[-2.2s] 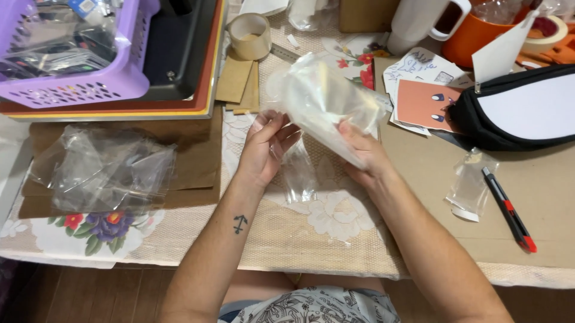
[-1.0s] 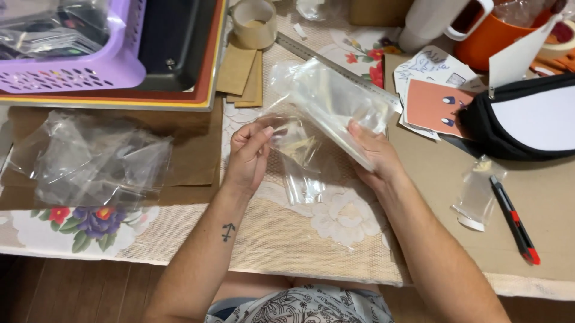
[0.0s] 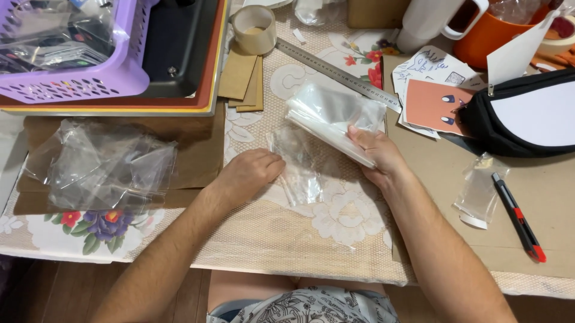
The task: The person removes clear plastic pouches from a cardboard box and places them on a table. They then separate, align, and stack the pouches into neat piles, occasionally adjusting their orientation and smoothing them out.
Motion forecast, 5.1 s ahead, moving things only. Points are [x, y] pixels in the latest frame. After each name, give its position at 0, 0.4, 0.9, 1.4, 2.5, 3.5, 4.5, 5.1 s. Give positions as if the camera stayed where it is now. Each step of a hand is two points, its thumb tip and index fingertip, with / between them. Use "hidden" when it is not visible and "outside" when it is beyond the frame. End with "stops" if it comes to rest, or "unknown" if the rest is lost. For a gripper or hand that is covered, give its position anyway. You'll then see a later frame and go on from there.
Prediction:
stack of wide clear plastic pouches in a clear wrapper: [336, 121] [339, 118] [353, 121] [363, 168] [353, 159] [330, 165] [310, 196] [316, 223]
left hand: [276, 171]/[281, 166] [284, 176]/[282, 175] [276, 137]/[271, 132] [329, 147]/[354, 122] [306, 122]/[313, 110] [301, 90]/[299, 98] [287, 158]/[310, 159] [296, 165]/[308, 163]
right hand: [349, 129]/[346, 133] [351, 123]/[350, 128] [368, 130]/[361, 125] [374, 149]/[360, 137] [369, 144]/[358, 119] [353, 138]/[338, 142] [329, 182]/[306, 186] [327, 197]/[305, 201]

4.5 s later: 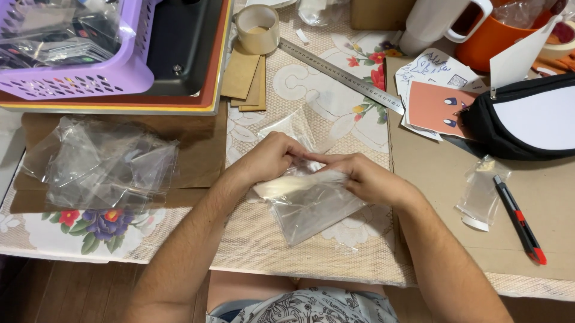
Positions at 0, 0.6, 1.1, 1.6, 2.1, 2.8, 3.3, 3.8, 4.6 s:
stack of wide clear plastic pouches in a clear wrapper: [313, 197] [318, 225] [318, 226] [324, 174] [340, 129] [317, 140] [321, 145] [331, 144] [324, 151]
left hand: [289, 159]/[312, 160] [298, 166]/[310, 164] [299, 168]/[311, 163] [299, 152]/[313, 129] [274, 152]/[291, 109] [274, 154]/[295, 105] [284, 154]/[305, 104] [296, 157]/[333, 108] [312, 159]/[332, 105]
right hand: [332, 184]/[308, 188] [329, 199]/[307, 203] [327, 200]/[310, 201] [348, 165]/[336, 164] [366, 130]/[367, 128] [359, 150]/[327, 145] [341, 149]/[329, 131] [355, 135]/[348, 121] [323, 156]/[313, 148]

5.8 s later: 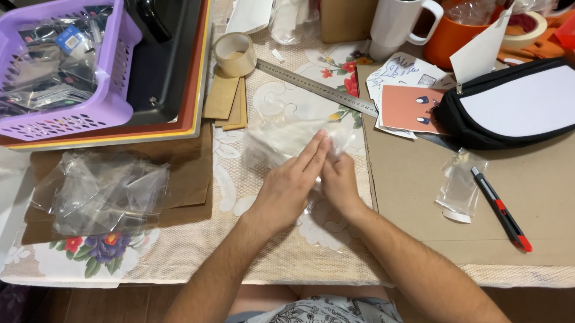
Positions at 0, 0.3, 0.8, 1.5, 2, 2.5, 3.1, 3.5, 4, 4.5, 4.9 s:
stack of wide clear plastic pouches in a clear wrapper: [296, 142] [298, 135] [317, 131] [300, 149] [308, 135] [304, 155] [286, 172] [299, 153] [293, 150] [293, 143] [303, 120]
left hand: [300, 180]/[328, 139] [303, 168]/[329, 139] [264, 137]/[200, 118] [270, 134]/[249, 131] [310, 151]/[235, 136] [286, 134]/[290, 116] [262, 128]/[266, 123] [285, 132]/[290, 133] [298, 139]/[301, 135] [303, 129]/[308, 123] [299, 129]/[229, 109]
right hand: [322, 157]/[311, 158] [319, 160]/[312, 161] [343, 135]/[333, 132] [312, 145]/[301, 149] [334, 137]/[323, 129] [307, 152]/[302, 156] [299, 171]/[292, 174] [306, 154]/[300, 152] [308, 158]/[302, 155] [295, 168]/[299, 158] [329, 133]/[321, 125]

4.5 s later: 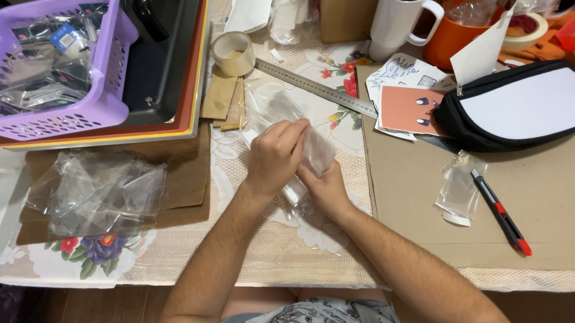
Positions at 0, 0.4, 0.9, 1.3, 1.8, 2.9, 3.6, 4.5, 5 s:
stack of wide clear plastic pouches in a clear wrapper: [292, 144] [302, 120] [310, 115] [326, 103] [321, 111] [354, 99] [342, 101] [341, 114] [352, 99]
left hand: [302, 130]/[307, 123] [297, 129]/[226, 109] [316, 136]/[304, 124] [308, 127]/[304, 113] [347, 157]/[334, 139] [335, 151]/[338, 165] [369, 133]/[371, 115] [374, 131]/[383, 133] [356, 135]/[362, 121]
right hand: [294, 168]/[298, 159] [328, 134]/[320, 126] [334, 131]/[328, 123] [348, 119]/[337, 109] [345, 123]/[330, 116] [380, 109]/[361, 99] [364, 120]/[353, 117] [373, 114]/[361, 116] [375, 108]/[359, 110]

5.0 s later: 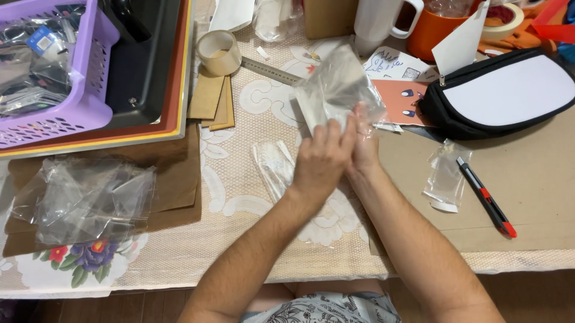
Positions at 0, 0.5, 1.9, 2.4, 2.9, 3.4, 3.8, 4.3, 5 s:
stack of wide clear plastic pouches in a clear wrapper: [337, 94] [333, 95] [261, 72] [301, 155] [276, 216] [124, 218] [154, 226] [309, 49] [305, 52]
left hand: [342, 130]/[347, 115] [349, 163]/[347, 136] [224, 123]/[238, 97] [262, 152]/[261, 141] [193, 236]/[195, 220] [73, 247]/[76, 226] [111, 259]/[115, 232] [137, 235]/[139, 226] [146, 229]/[147, 221]
right hand: [360, 102]/[345, 105] [363, 107]/[357, 96] [268, 17]/[269, 24] [341, 87]/[331, 84] [298, 172]/[294, 176] [132, 172]/[137, 176] [152, 214]/[163, 197] [325, 55]/[334, 43] [316, 45]/[325, 51]

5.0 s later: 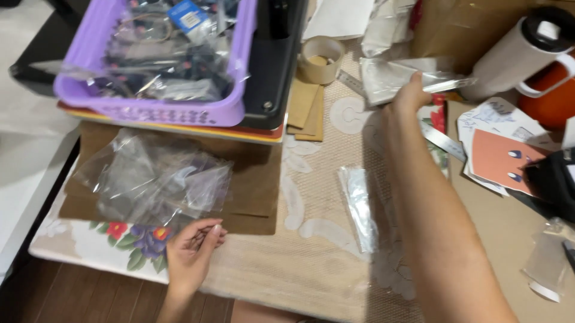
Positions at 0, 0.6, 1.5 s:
stack of wide clear plastic pouches in a clear wrapper: [404, 79] [406, 93] [406, 93]
small pile of narrow clear plastic pouches: [358, 208] [358, 208] [368, 216]
left hand: [217, 229]/[218, 220] [106, 162]/[76, 145] [361, 228]/[346, 207]
right hand: [420, 75]/[423, 82] [222, 222]/[254, 193] [366, 250]/[394, 214]

